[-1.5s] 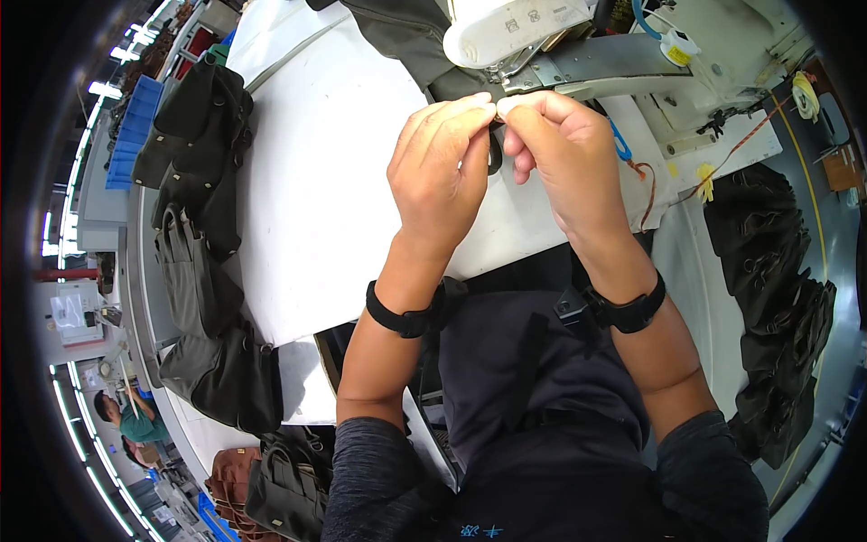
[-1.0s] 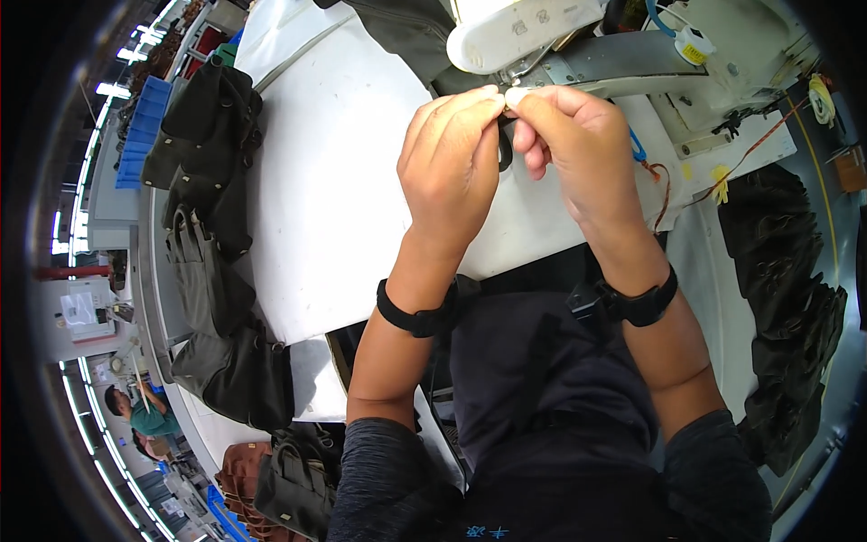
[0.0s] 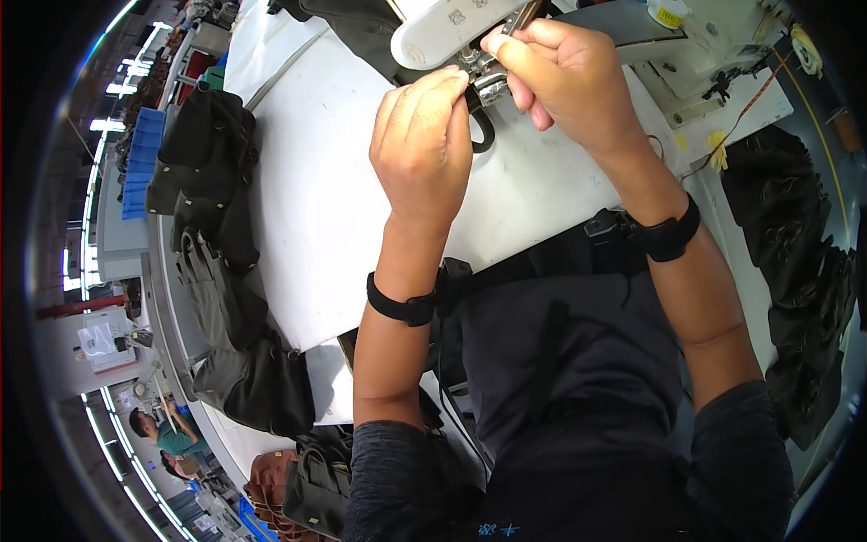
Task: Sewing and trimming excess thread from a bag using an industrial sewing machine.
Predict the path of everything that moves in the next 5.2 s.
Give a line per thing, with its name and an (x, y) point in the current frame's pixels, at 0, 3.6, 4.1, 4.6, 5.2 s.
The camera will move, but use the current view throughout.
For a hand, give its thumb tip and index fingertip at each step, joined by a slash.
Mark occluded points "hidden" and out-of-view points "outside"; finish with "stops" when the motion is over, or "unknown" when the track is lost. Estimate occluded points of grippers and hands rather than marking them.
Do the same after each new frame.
olive green handbag with zipper: (368, 33) (387, 16) (478, 31) outside (368, 45)
left hand: (457, 90)/(463, 80) (471, 81)/(481, 67) (444, 92)/(454, 76) (473, 119)/(466, 46) (402, 106)/(422, 77)

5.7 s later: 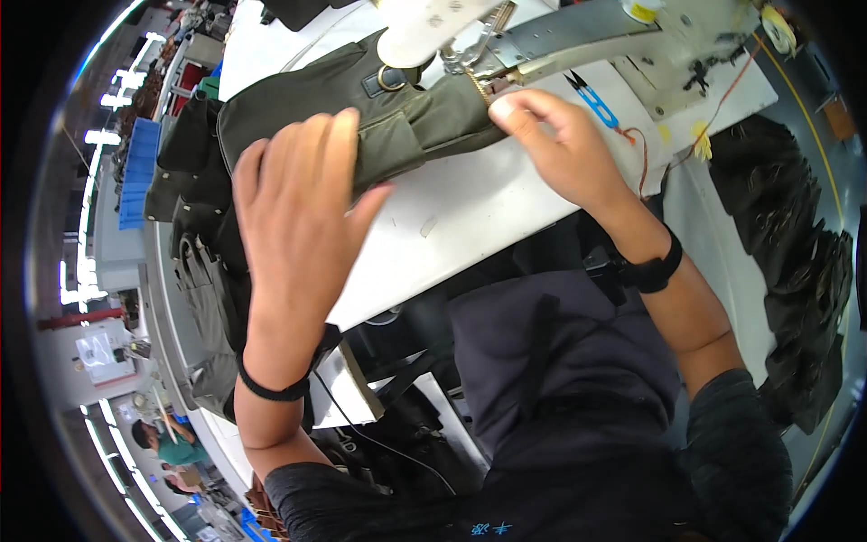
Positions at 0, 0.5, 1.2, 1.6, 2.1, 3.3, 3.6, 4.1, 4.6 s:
olive green handbag with zipper: (349, 115) (391, 227) (455, 238) (444, 235) (449, 227) (441, 213) (446, 205) (472, 207) (444, 241)
left hand: (370, 193)/(352, 121) (279, 114)/(272, 118) (432, 95)/(425, 90) (428, 99)/(417, 88) (460, 127)/(437, 96) (433, 85)/(427, 59) (432, 89)/(420, 54) (503, 295)/(508, 249) (527, 266)/(531, 246)
right hand: (497, 115)/(491, 107) (529, 56)/(498, 150) (489, 109)/(474, 135) (472, 131)/(471, 141) (485, 141)/(472, 143) (491, 123)/(479, 128) (495, 125)/(480, 125) (558, 205)/(556, 221) (548, 200)/(542, 221)

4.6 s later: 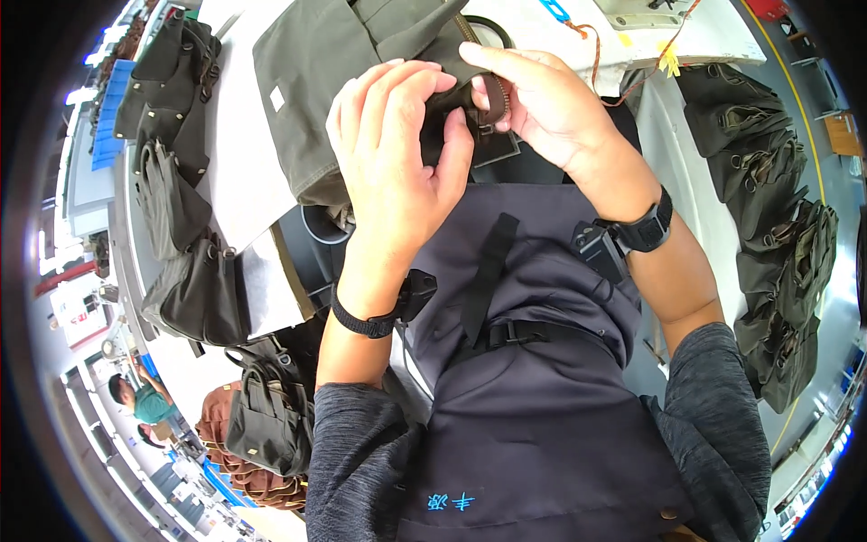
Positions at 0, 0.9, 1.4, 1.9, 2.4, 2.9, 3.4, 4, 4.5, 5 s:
olive green handbag with zipper: (359, 81) (352, 89) (357, 70) (371, 57) (336, 72) (375, 74) (349, 39) (345, 28) (330, 19) (309, 14)
left hand: (449, 117)/(446, 79) (453, 94)/(456, 88) (446, 100)/(450, 95) (442, 101)/(447, 97) (470, 54)/(482, 35) (272, 80)/(255, 81) (436, 71)/(413, 17) (437, 63)/(414, 18) (424, 28)/outside (410, 4)/outside
right hand: (474, 50)/(467, 72) (467, 68)/(466, 102) (461, 73)/(463, 108) (453, 73)/(462, 108) (450, 78)/(452, 108) (438, 75)/(442, 110) (457, 62)/(454, 93) (466, 79)/(455, 112) (456, 45)/(448, 72) (439, 17)/(437, 42)

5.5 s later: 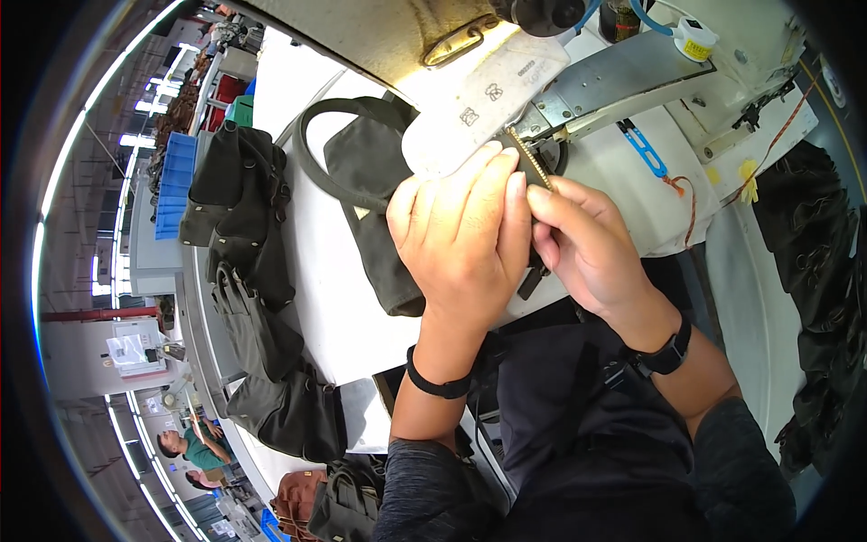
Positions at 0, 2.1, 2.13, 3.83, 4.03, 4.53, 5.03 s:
olive green handbag with zipper: (396, 196) (385, 165) (385, 166) (424, 190) (418, 196) (426, 243) (468, 277)
left hand: (507, 180)/(507, 156) (488, 159)/(492, 147) (487, 156)/(493, 146) (469, 129)/(461, 103) (477, 124)/(476, 111) (468, 130)/(464, 132) (482, 163)/(486, 152)
right hand: (536, 190)/(541, 225) (525, 145)/(513, 163) (526, 146)/(518, 165) (523, 97)/(533, 130) (527, 96)/(535, 131) (517, 180)/(526, 142) (557, 149)/(547, 128)

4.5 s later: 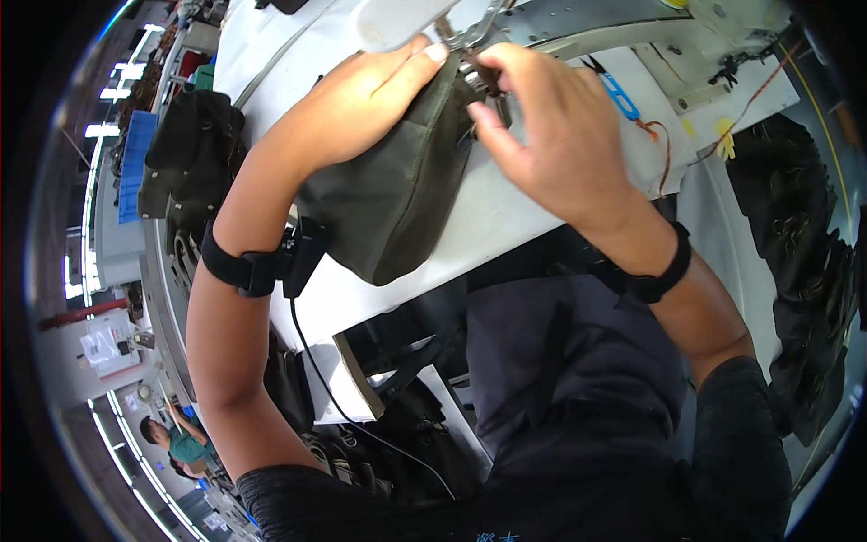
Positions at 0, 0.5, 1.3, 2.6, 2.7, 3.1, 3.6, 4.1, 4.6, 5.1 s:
olive green handbag with zipper: (386, 176) (432, 215) (460, 213) (472, 210) (459, 210) (465, 214) (486, 211) (464, 213) (493, 198) (485, 199)
left hand: (435, 58)/(430, 67) (448, 92)/(453, 85) (438, 69)/(436, 59) (484, 100)/(457, 99) (455, 102)/(436, 91) (451, 108)/(426, 61) (488, 86)/(463, 28) (453, 90)/(438, 52) (481, 79)/(434, 4) (476, 78)/(433, 13)
right hand: (485, 109)/(496, 66) (529, 74)/(519, 52) (542, 51)/(493, 38) (602, 100)/(587, 88) (544, 102)/(516, 93) (520, 105)/(490, 97) (530, 62)/(541, 51) (472, 56)/(472, 42) (509, 47)/(521, 44) (504, 42)/(511, 39)

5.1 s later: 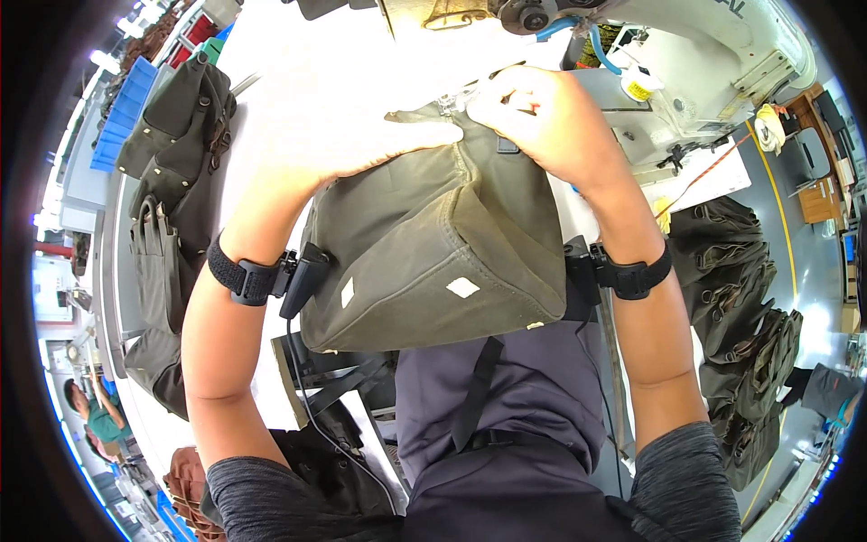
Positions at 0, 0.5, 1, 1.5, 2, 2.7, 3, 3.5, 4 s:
olive green handbag with zipper: (433, 237) (430, 237) (436, 239) (396, 258) (366, 184) (359, 154) (350, 150) (359, 161) (352, 154)
left hand: (449, 134)/(432, 70) (441, 138)/(418, 78) (441, 140)/(435, 68) (375, 148)/(370, 106) (403, 277)/(412, 174) (426, 209)/(452, 136) (422, 206)/(446, 137) (449, 211)/(452, 140) (445, 181)/(435, 150)
right hand: (480, 108)/(487, 106) (479, 111)/(487, 109) (477, 108)/(486, 112) (440, 124)/(453, 121) (432, 189)/(441, 170) (476, 173)/(466, 204) (471, 98)/(486, 195) (474, 153)/(474, 183) (473, 159)/(454, 171)

